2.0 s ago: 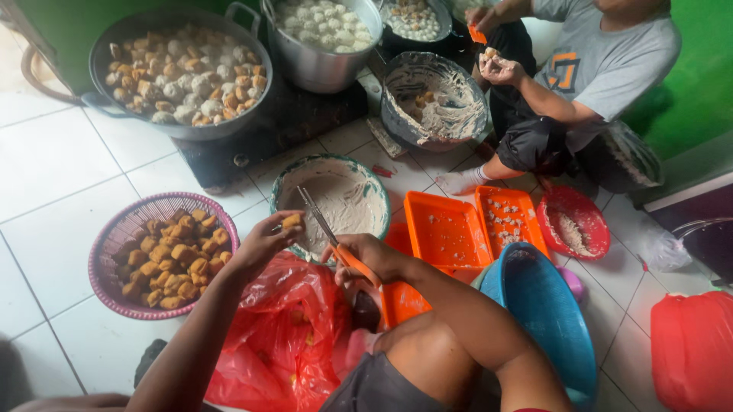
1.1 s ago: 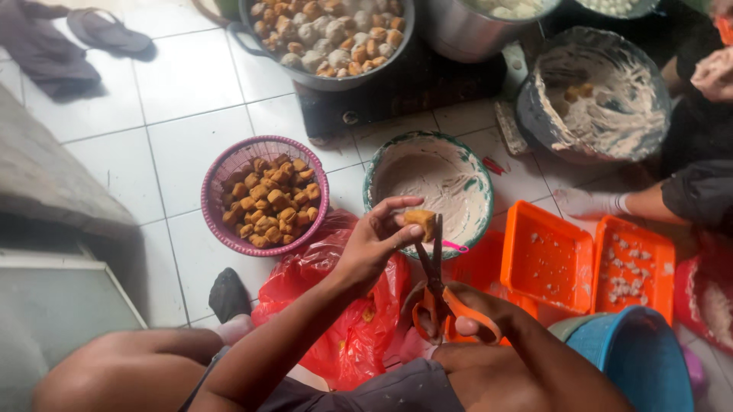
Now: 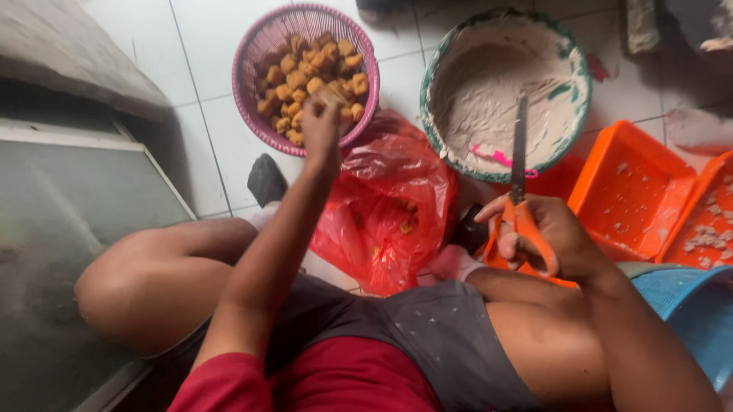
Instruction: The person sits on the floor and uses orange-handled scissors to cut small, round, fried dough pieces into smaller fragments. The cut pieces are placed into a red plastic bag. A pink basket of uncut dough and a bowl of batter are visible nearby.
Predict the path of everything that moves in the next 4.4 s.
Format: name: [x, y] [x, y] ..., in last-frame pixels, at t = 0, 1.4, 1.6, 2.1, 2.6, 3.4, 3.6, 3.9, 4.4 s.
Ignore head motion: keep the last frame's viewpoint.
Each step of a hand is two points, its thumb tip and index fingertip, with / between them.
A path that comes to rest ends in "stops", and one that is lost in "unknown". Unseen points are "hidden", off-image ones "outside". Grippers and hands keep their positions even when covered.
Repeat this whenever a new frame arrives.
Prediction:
orange-handled scissors: [517, 201] [520, 173] [508, 179] [540, 168] [497, 239] [490, 243] [483, 241] [480, 240] [480, 220]
golden fried dough piece: hidden hidden hidden [494, 176] [441, 98] [454, 148] [444, 152] [451, 163] [454, 171]
golden fried dough piece: hidden hidden hidden [466, 191] [420, 137] [428, 179] [428, 182] [428, 185] [428, 191]
left hand: [338, 93]/[334, 85] [363, 238]/[370, 232] [406, 221]/[416, 207] [498, 212]/[499, 173] [418, 113]/[435, 114] [431, 145]/[450, 146] [411, 134]/[437, 128] [425, 156]/[441, 147] [450, 181]/[458, 157]
right hand: [504, 236]/[486, 218] [500, 203]/[487, 188] [480, 211]/[484, 198] [511, 190]/[511, 174] [535, 292]/[457, 255] [526, 302]/[453, 265] [487, 271]/[447, 266] [477, 279]/[448, 265] [466, 258]/[463, 239]

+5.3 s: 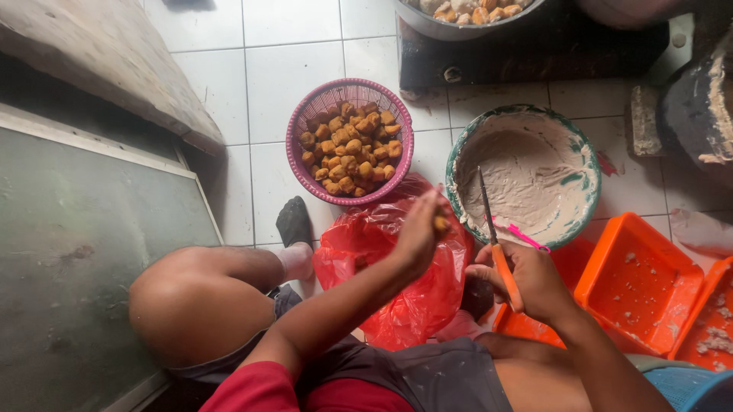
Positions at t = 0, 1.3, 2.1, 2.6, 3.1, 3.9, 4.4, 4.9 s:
orange-handled scissors: [496, 246] [494, 291] [490, 279] [516, 253] [524, 242] [483, 290] [490, 285] [490, 274]
golden fried dough piece: [441, 222] [463, 196] [472, 223] [425, 176] hidden hidden hidden hidden
golden fried dough piece: hidden hidden hidden [417, 201] [489, 240] [448, 194] [475, 233] [459, 222]
left hand: [433, 196]/[444, 193] [454, 202]/[467, 204] [471, 240]/[481, 227] [415, 183]/[425, 186] [486, 245]/[492, 217] [442, 199]/[460, 191] [478, 250]/[493, 234] [453, 219]/[459, 205]
right hand: [473, 273]/[481, 270] [528, 344]/[463, 321] [485, 316]/[479, 301] [503, 281]/[496, 275] [497, 258]/[494, 255] [501, 344]/[454, 311] [482, 327]/[474, 307] [478, 315]/[471, 296]

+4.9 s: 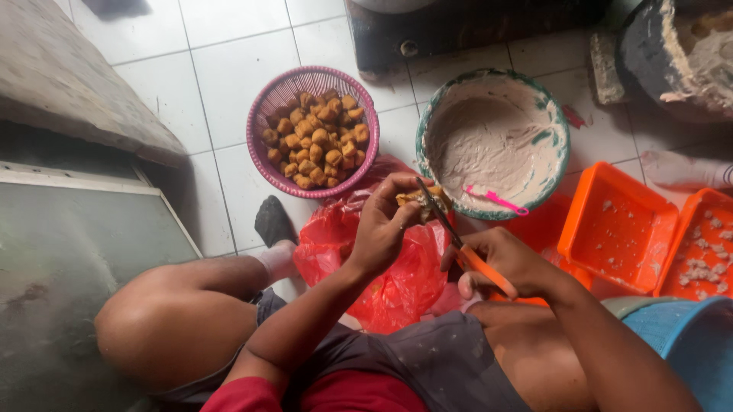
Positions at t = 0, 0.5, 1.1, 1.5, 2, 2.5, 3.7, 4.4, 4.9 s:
orange-handled scissors: [463, 247] [506, 231] [513, 239] [497, 239] [476, 249] [466, 270] [477, 220] [459, 265] [471, 267]
golden fried dough piece: hidden hidden hidden hidden [406, 212] [411, 209] [447, 229] [403, 164] [443, 208]
left hand: [416, 199]/[420, 184] [362, 177]/[368, 176] [346, 278]/[352, 263] [378, 314]/[382, 316] [405, 176]/[427, 182] [402, 184]/[430, 184] [432, 206]/[457, 196] [385, 171]/[406, 163] [443, 215]/[453, 203]
right hand: [456, 290]/[447, 272] [492, 269]/[481, 253] [505, 268]/[493, 254] [488, 273]/[481, 260] [482, 290]/[457, 275] [486, 317]/[452, 297] [453, 247]/[460, 243] [464, 308]/[444, 291] [465, 313]/[453, 290]

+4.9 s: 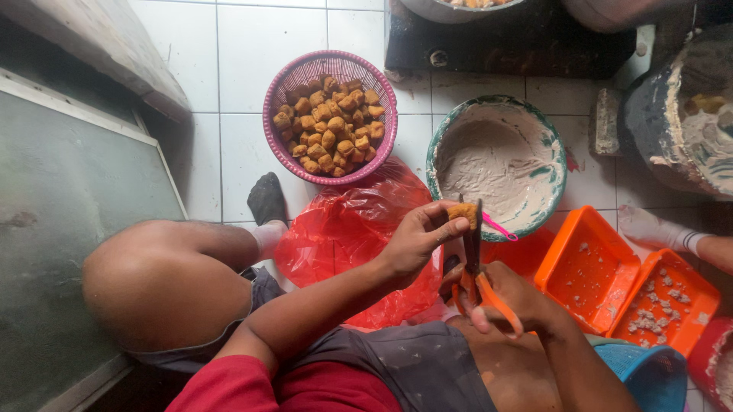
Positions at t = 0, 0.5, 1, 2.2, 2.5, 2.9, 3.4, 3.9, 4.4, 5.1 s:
orange-handled scissors: [476, 275] [473, 261] [498, 241] [548, 254] [536, 249] [503, 242] [497, 254] [520, 244] [521, 245] [482, 302]
golden fried dough piece: hidden hidden hidden hidden hidden hidden [457, 243] [471, 246] [475, 233] [449, 194]
left hand: [463, 221]/[472, 213] [451, 213]/[457, 193] [352, 141]/[313, 115] [387, 249]/[393, 241] [372, 256]/[372, 251] [385, 287]/[375, 288] [480, 242]/[467, 242] [483, 247]/[467, 251] [471, 227]/[476, 234] [440, 196]/[459, 201]
right hand: [464, 315]/[453, 293] [463, 286]/[456, 275] [482, 267]/[477, 259] [523, 281]/[515, 262] [516, 278]/[503, 260] [481, 272]/[478, 259] [468, 272]/[473, 266] [489, 263]/[488, 257] [486, 259]/[490, 243] [525, 355]/[447, 323]

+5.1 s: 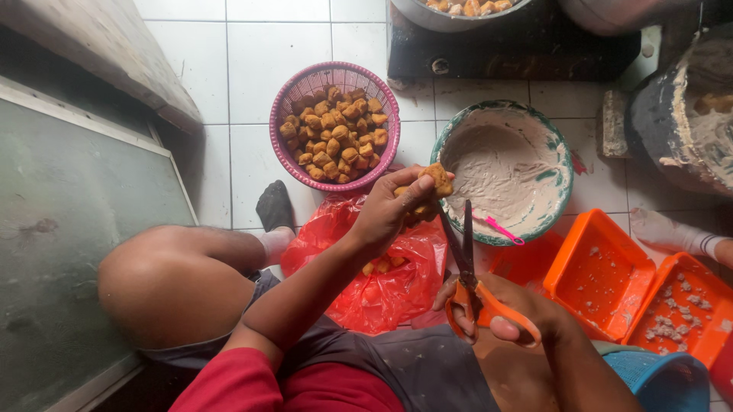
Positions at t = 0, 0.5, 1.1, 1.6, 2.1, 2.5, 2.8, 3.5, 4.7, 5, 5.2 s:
orange-handled scissors: [468, 280] [461, 273] [474, 242] [507, 228] [466, 267] [466, 280] [472, 273] [488, 239] [462, 282] stops
golden fried dough piece: [421, 211] [426, 223] [424, 170] [475, 232] [424, 171] [448, 200] [462, 225] hidden hidden hidden hidden
golden fried dough piece: hidden hidden [420, 198] [450, 232] [431, 218] [416, 206] [432, 227] [427, 181] [427, 172] [443, 201] [456, 222]
golden fried dough piece: hidden hidden hidden hidden hidden hidden hidden hidden hidden [413, 212] [428, 231]
left hand: [428, 181]/[447, 187] [424, 189]/[443, 199] [415, 170]/[429, 182] [471, 231]/[478, 219] [412, 170]/[428, 174] [443, 204]/[449, 207] [464, 237]/[465, 232] [425, 180]/[437, 185] [416, 173]/[435, 165] [440, 205]/[453, 196] [458, 234]/[463, 225]
right hand: [506, 324]/[438, 304] [490, 330]/[434, 293] [458, 270]/[456, 261] [478, 249]/[477, 238] [485, 315]/[441, 294] [496, 324]/[439, 303] [464, 323]/[456, 301] [473, 266]/[468, 260] [494, 327]/[436, 304] [493, 329]/[432, 303] [455, 330]/[443, 298]

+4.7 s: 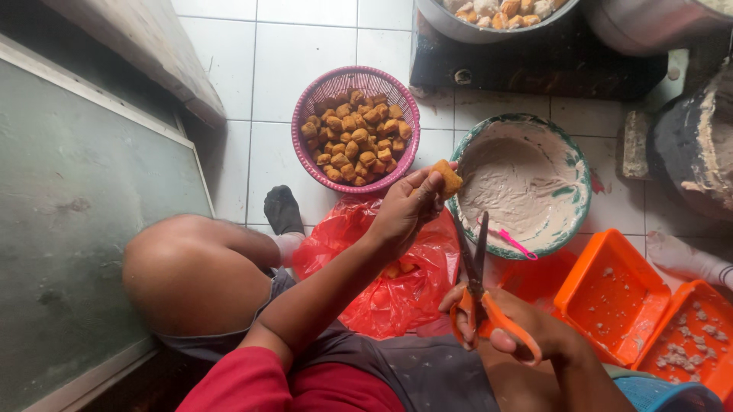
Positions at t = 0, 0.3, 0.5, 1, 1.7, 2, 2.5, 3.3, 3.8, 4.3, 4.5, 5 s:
orange-handled scissors: [476, 290] [477, 291] [478, 287] [486, 273] [495, 249] [527, 242] [475, 288] [481, 279] [499, 261] [520, 273] [516, 275] [512, 277]
golden fried dough piece: [447, 177] [461, 208] [473, 229] [478, 225] hidden hidden hidden hidden hidden hidden hidden hidden
golden fried dough piece: hidden [431, 216] [444, 236] [448, 234] [452, 232] [490, 237] [457, 185] [469, 238] [408, 182] hidden hidden hidden
left hand: [436, 178]/[455, 171] [459, 211]/[471, 202] [474, 241]/[480, 232] [463, 230]/[481, 209] [463, 220]/[463, 187] [481, 236]/[487, 230] [442, 188]/[458, 185] [480, 250]/[485, 239] [411, 181]/[411, 178] [377, 287]/[387, 273] [359, 290]/[365, 280] [387, 286]/[383, 281]
right hand: [508, 336]/[447, 310] [507, 338]/[443, 308] [465, 337]/[454, 304] [472, 307]/[462, 289] [470, 268]/[472, 269] [493, 259]/[494, 255] [501, 334]/[449, 313] [474, 316]/[463, 302] [484, 292]/[475, 284] [504, 305]/[497, 294] [501, 309]/[491, 295] [498, 307]/[487, 294]

